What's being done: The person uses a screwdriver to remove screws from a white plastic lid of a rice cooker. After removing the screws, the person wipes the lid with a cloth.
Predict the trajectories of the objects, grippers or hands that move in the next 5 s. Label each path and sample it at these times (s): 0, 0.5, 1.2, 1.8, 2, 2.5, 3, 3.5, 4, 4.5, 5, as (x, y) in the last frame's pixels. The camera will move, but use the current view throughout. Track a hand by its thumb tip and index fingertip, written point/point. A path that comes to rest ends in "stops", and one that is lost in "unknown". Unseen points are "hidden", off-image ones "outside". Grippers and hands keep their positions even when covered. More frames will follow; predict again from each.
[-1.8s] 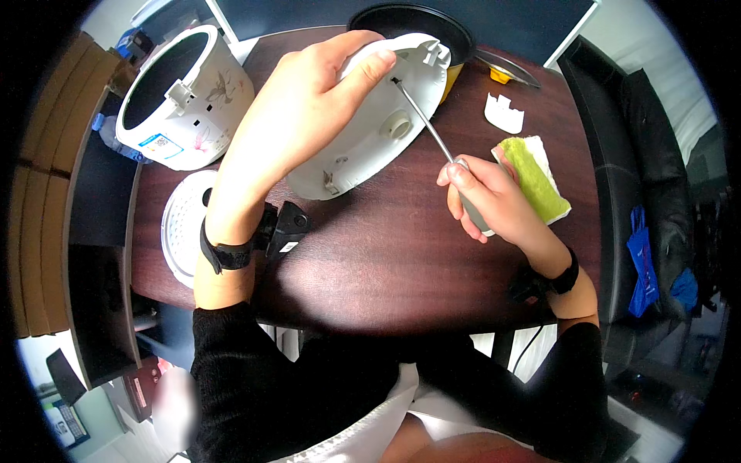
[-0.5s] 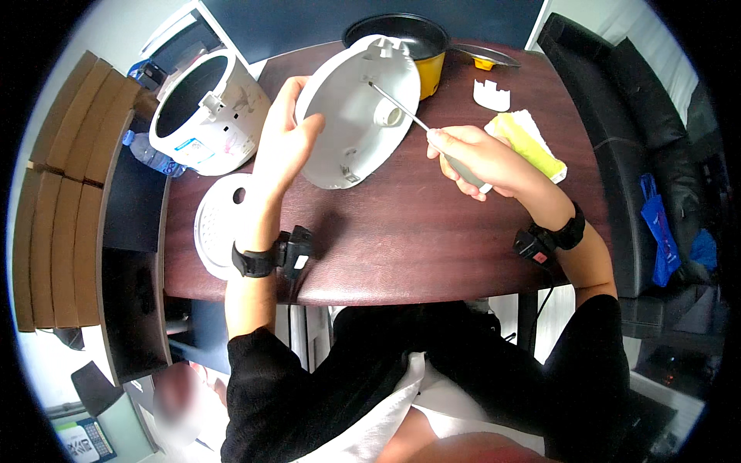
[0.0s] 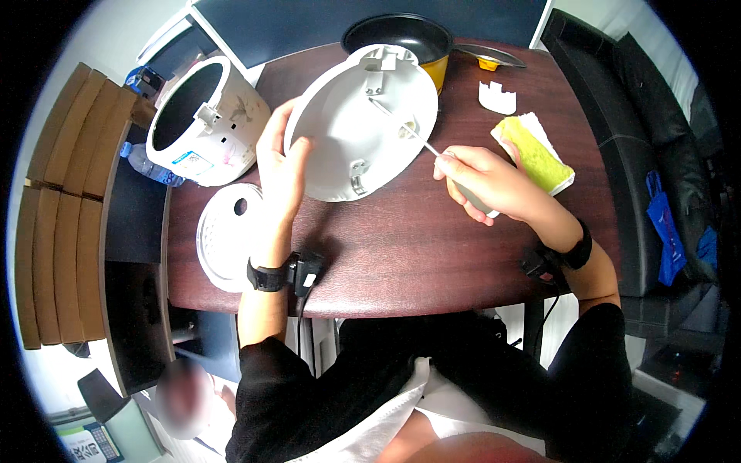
screwdriver with grey and white handle: (438, 155) (453, 148) (434, 147) (432, 151) (432, 152) (431, 152) (450, 122) (437, 143) stops
left hand: (310, 141)/(308, 104) (318, 151)/(310, 105) (301, 162)/(304, 115) stops
right hand: (440, 158)/(442, 181) (458, 156)/(465, 179) (439, 155)/(438, 175) (438, 156)/(431, 176) (437, 155)/(431, 179) (436, 156)/(430, 180) (450, 141)/(463, 131) (445, 139)/(437, 169) (445, 136)/(442, 161) (439, 132)/(437, 158) (445, 130)/(436, 166)

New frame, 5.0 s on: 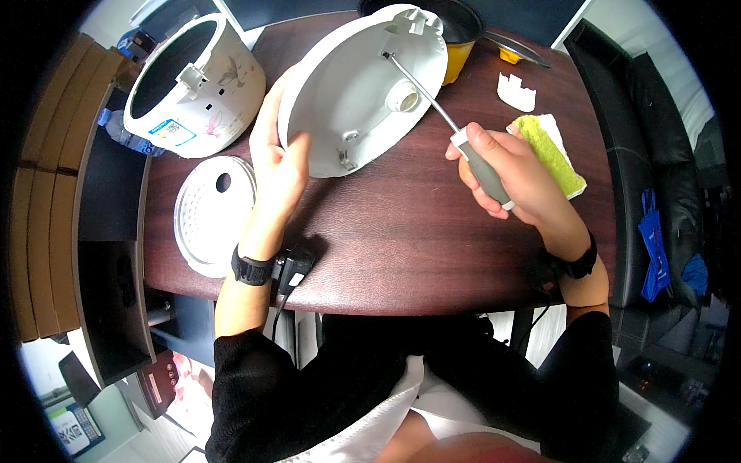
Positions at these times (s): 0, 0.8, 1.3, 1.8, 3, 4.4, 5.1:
screwdriver with grey and white handle: (456, 131) (448, 130) (454, 120) (446, 135) (463, 115) (451, 132) (447, 132)
right hand: (472, 123)/(453, 161) (461, 128)/(447, 160) (456, 130)/(466, 144) (466, 122)/(443, 166) (459, 124)/(470, 134) (469, 118)/(448, 165) (463, 123)/(453, 166)

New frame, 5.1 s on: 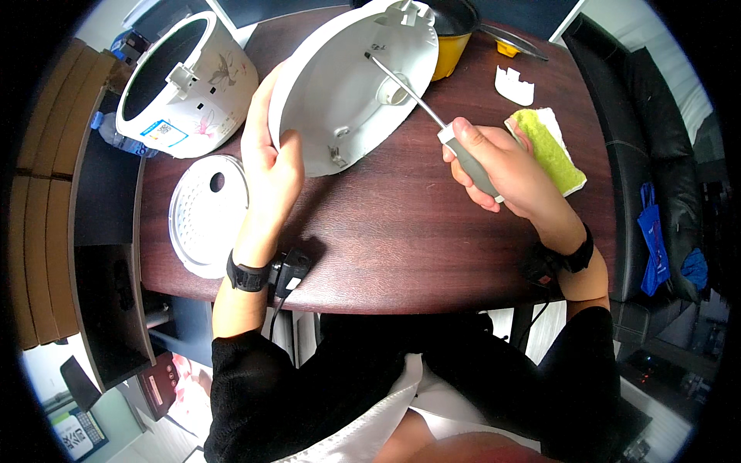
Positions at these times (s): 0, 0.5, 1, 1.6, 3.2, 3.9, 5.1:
screwdriver with grey and white handle: (442, 126) (445, 125) (440, 125) (457, 108) (460, 105) (475, 85) (459, 103)
right hand: (459, 117)/(449, 161) (464, 118)/(449, 163) (461, 114)/(443, 163) (479, 134)/(472, 116) (499, 117)/(477, 109) (499, 113)/(504, 86) (498, 118)/(483, 112)

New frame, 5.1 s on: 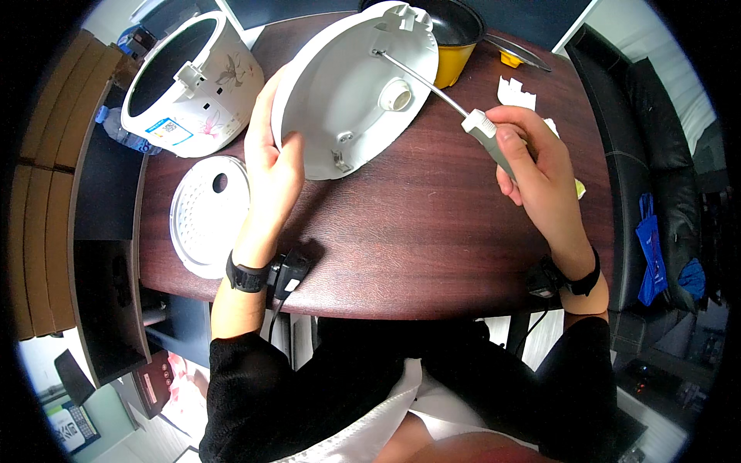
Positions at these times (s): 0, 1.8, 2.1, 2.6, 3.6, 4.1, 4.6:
screwdriver with grey and white handle: (465, 115) (403, 179) (403, 179) (403, 179) (403, 179) (403, 179) (430, 177)
small metal screw: (376, 52) hidden hidden hidden (465, 119) (449, 116) (449, 116)
right hand: (502, 129)/(487, 123) (407, 89)/(418, 89) (383, 51)/(396, 58) (435, 92)/(449, 92) (477, 114)/(484, 119) (436, 195)/(472, 194) (475, 188)/(472, 204)

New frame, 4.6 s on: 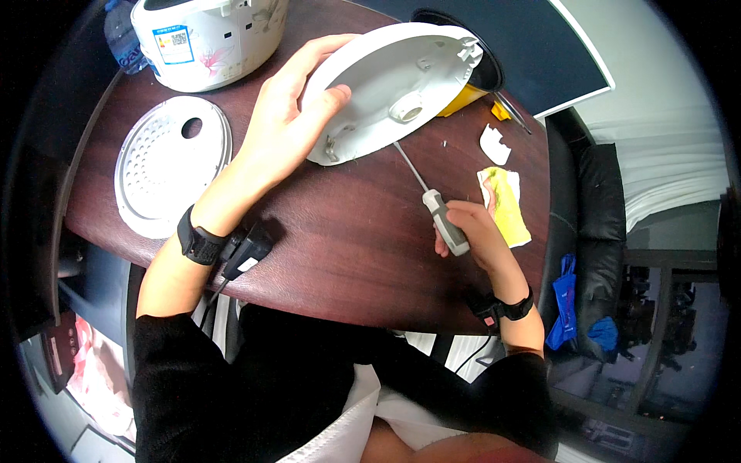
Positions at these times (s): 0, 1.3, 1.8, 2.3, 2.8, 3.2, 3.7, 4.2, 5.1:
screwdriver with grey and white handle: (427, 192) (458, 155) (468, 148) (465, 150) (456, 145) (467, 142) (456, 154) (468, 142) (462, 149)
left hand: (346, 89)/(357, 46) (325, 103)/(356, 39) (322, 114)/(360, 44) (334, 115)/(366, 46) (323, 121)/(354, 51) stops
right hand: (447, 213)/(438, 227) (468, 172)/(443, 190) (479, 157)/(463, 180) (480, 158)/(456, 186) (463, 152)/(447, 173) (462, 155)/(470, 155) (475, 155)/(442, 186) (461, 156)/(469, 165) (469, 156)/(455, 183)

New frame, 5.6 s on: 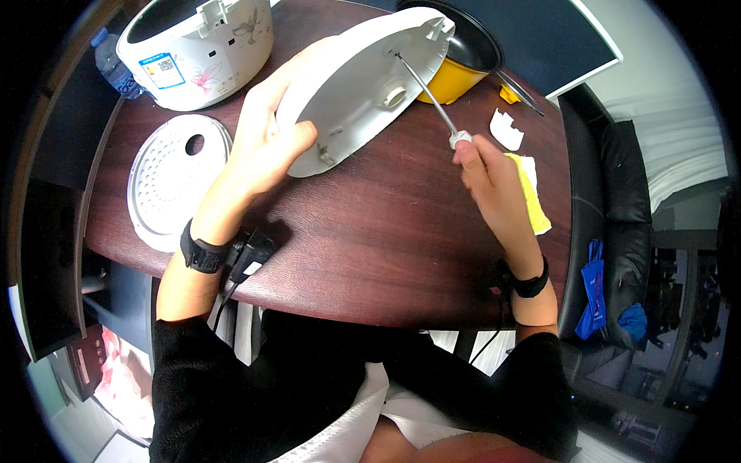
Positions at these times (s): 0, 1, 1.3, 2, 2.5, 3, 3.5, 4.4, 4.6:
screwdriver with grey and white handle: (455, 132) (454, 136) (443, 146) (446, 142) (472, 129) (455, 142) (455, 142) (460, 144) (449, 147)
right hand: (461, 143)/(462, 164) (471, 139)/(461, 169) (466, 143)/(443, 184) (468, 142)/(446, 182) (479, 139)/(483, 155) (479, 142)/(456, 180) (478, 140)/(456, 181) (483, 143)/(459, 183) (474, 145)/(451, 187)

